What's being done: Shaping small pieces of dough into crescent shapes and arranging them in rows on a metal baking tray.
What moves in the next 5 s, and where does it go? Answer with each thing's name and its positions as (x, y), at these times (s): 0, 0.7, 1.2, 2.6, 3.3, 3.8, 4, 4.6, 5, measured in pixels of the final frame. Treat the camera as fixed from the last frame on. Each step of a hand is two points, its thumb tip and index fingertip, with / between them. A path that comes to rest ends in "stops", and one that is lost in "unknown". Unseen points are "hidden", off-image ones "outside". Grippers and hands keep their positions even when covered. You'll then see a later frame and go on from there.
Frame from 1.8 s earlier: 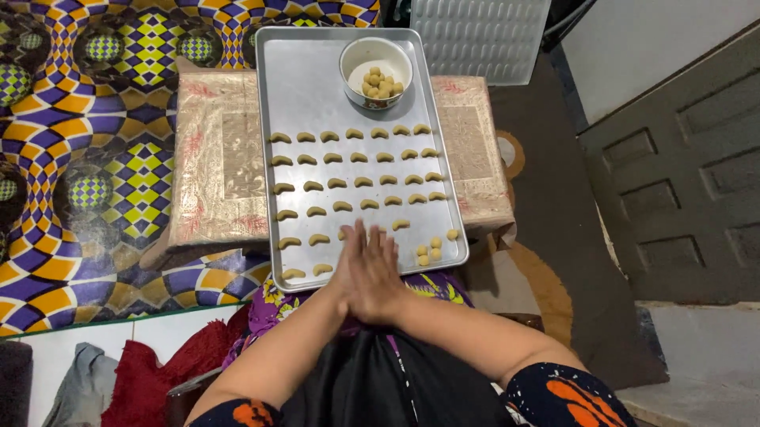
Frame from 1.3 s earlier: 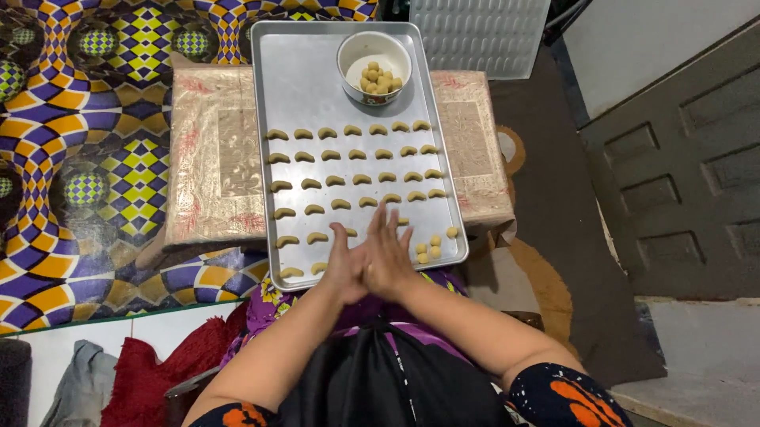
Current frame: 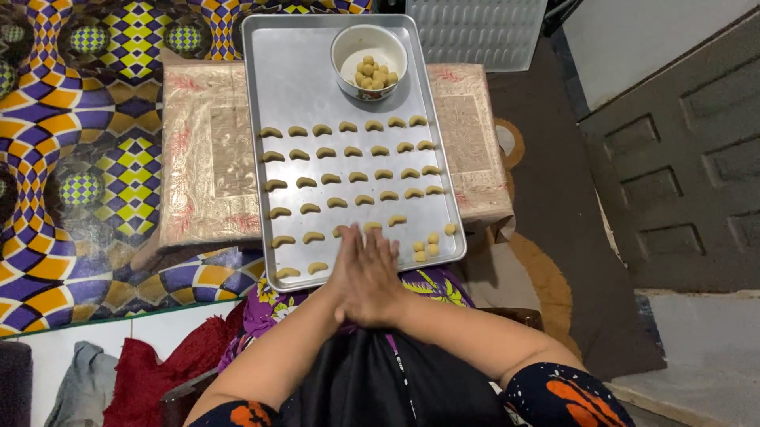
small dough piece: hidden hidden hidden hidden (372, 265) (373, 262) (374, 261) (375, 258) (394, 238)
left hand: (342, 223)/(375, 219) (339, 223)/(392, 232) (326, 218)/(373, 218) (334, 230)/(385, 230) (329, 231)/(381, 221) (329, 232)/(385, 226) (329, 227)/(382, 218) (328, 225)/(378, 219) (371, 224)/(374, 223)
right hand: (343, 292)/(366, 222) (343, 273)/(370, 211) (339, 305)/(357, 231) (350, 272)/(381, 209) (353, 276)/(382, 206) (351, 280)/(370, 218) (362, 258)/(385, 201) (371, 266)/(371, 253) (376, 267)/(372, 265)

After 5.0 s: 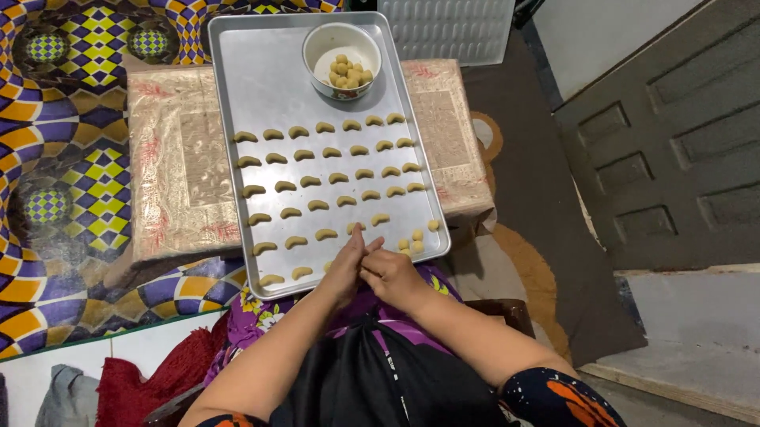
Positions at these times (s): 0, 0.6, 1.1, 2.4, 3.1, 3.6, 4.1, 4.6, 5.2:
small dough piece: (378, 238) (398, 215) (402, 217) hidden (404, 218) stops
small dough piece: (417, 235) hidden hidden hidden hidden hidden hidden (343, 252) hidden
left hand: (353, 226)/(357, 225) (326, 250)/(303, 221) (320, 258)/(303, 235) (320, 257)/(305, 237) (319, 258)/(305, 239) (321, 260)/(307, 241) (319, 257)/(305, 238) (328, 219)/(365, 224) (304, 226)/(350, 234)
right hand: (360, 269)/(357, 268) (399, 225)/(398, 214) (404, 222)/(404, 212) (379, 228)/(378, 220) (409, 226)/(411, 210) (406, 223)/(408, 212) (410, 238)/(417, 230) (341, 256)/(338, 235) (328, 293)/(327, 232)

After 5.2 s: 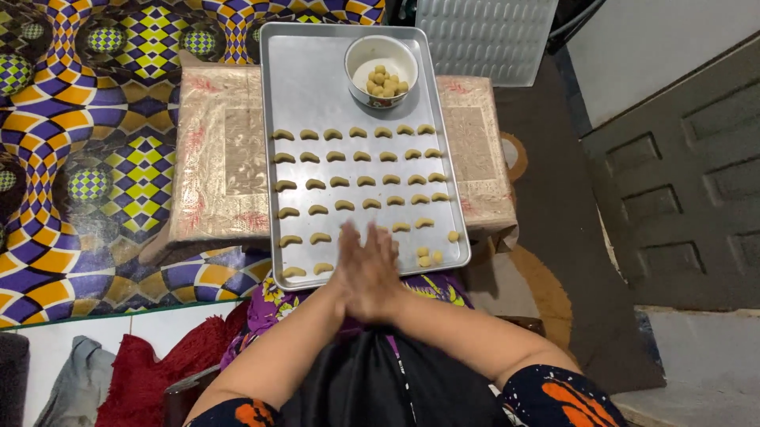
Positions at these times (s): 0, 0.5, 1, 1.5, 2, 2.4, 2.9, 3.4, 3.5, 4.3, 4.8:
left hand: (326, 223)/(369, 235) (328, 225)/(390, 233) (334, 247)/(386, 243) (324, 229)/(381, 232) (324, 221)/(382, 226) (324, 227)/(382, 232) (339, 236)/(393, 243) (336, 259)/(362, 231) (312, 230)/(375, 227) (323, 231)/(380, 224) (321, 230)/(380, 227)
right hand: (342, 291)/(347, 232) (351, 262)/(371, 214) (350, 261)/(381, 206) (330, 320)/(346, 243) (346, 272)/(372, 214) (350, 265)/(373, 214) (348, 266)/(372, 209) (346, 290)/(363, 224) (338, 312)/(355, 238) (359, 255)/(386, 205) (343, 273)/(368, 214)

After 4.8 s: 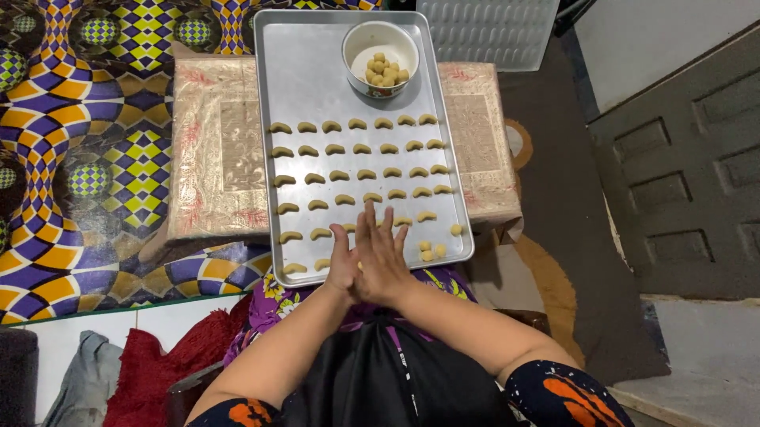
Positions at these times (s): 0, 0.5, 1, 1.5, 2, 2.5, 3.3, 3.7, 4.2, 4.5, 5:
small dough piece: (360, 266) (373, 258) (405, 239) (430, 225) (449, 214) stops
small dough piece: (425, 246) (425, 246) (425, 246) (425, 246) (425, 246) (425, 246) (425, 246) (424, 248) (411, 257) stops
left hand: (320, 224)/(380, 219) (324, 225)/(382, 219) (360, 226)/(380, 228) (352, 234)/(350, 217) (350, 252)/(338, 229) stops
right hand: (343, 267)/(368, 207) (366, 273)/(373, 256) (374, 270)/(373, 264) (420, 233)/(418, 223) (447, 218)/(447, 212) (445, 221)/(446, 211) (441, 225)/(445, 216) (417, 259)/(426, 254) (409, 263)/(410, 256) (427, 258)/(430, 251) (441, 251)/(439, 246)

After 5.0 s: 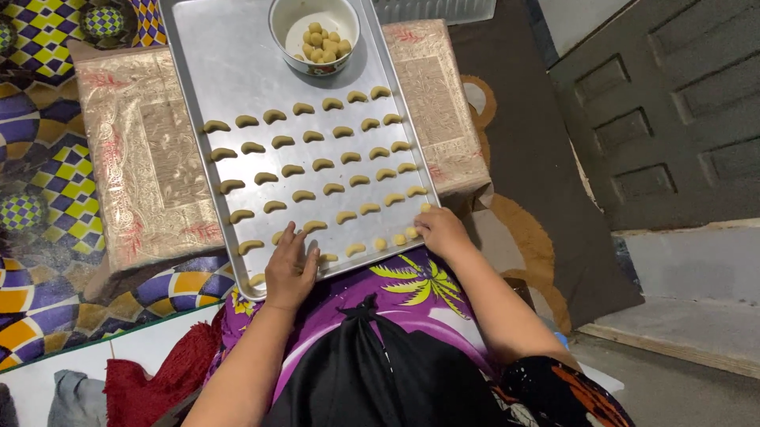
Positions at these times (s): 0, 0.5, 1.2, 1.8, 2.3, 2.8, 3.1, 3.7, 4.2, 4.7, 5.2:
small dough piece: (380, 243) (380, 243) (380, 243) (380, 243) (380, 243) (380, 243) (380, 243) (363, 241) (347, 240) hidden hidden
small dough ball: (412, 232) (428, 225) stops
small dough ball: (426, 208) (426, 208) (426, 208) (427, 208) (411, 211) (360, 196) (353, 197) stops
left hand: (317, 248)/(305, 231) (317, 248)/(305, 231) (318, 247)/(306, 231) (317, 248)/(305, 231) (302, 246)/(293, 225) (314, 246)/(304, 231) (319, 251)/(315, 238) (325, 259)/(323, 257) (292, 218)/(321, 211) (280, 220)/(349, 210) (286, 231)/(353, 213)
right hand: (415, 230)/(413, 225) (428, 233)/(428, 219) (400, 241)/(403, 236) (429, 215)/(431, 205) (410, 217)/(413, 203) (360, 200)/(363, 192) (352, 205)/(356, 193) (363, 253)/(363, 238) (347, 247)/(347, 233) (311, 317)/(299, 245) (314, 269)/(338, 198)

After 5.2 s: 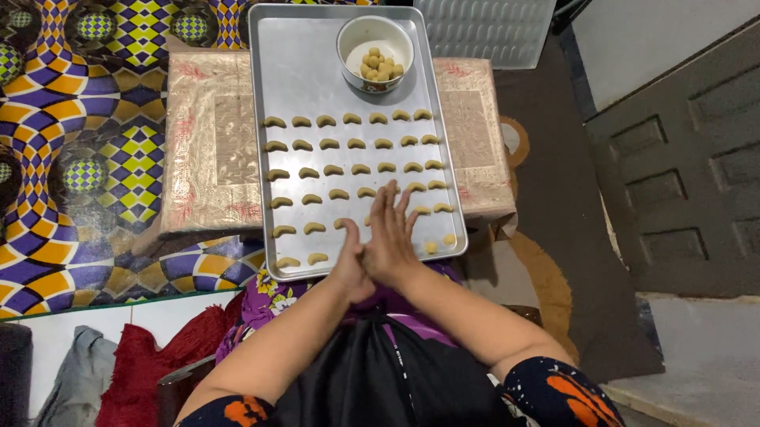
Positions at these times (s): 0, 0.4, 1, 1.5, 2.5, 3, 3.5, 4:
left hand: (328, 217)/(387, 213) (342, 245)/(387, 230) (324, 217)/(381, 215) (349, 239)/(392, 236) (331, 225)/(383, 216) (330, 220)/(380, 202) (324, 229)/(373, 214) (315, 217)/(380, 216)
right hand: (346, 255)/(377, 196) (352, 256)/(376, 195) (354, 267)/(380, 206) (352, 253)/(381, 196) (354, 244)/(375, 199) (347, 290)/(374, 212) (368, 239)/(396, 188) (378, 260)/(383, 216)

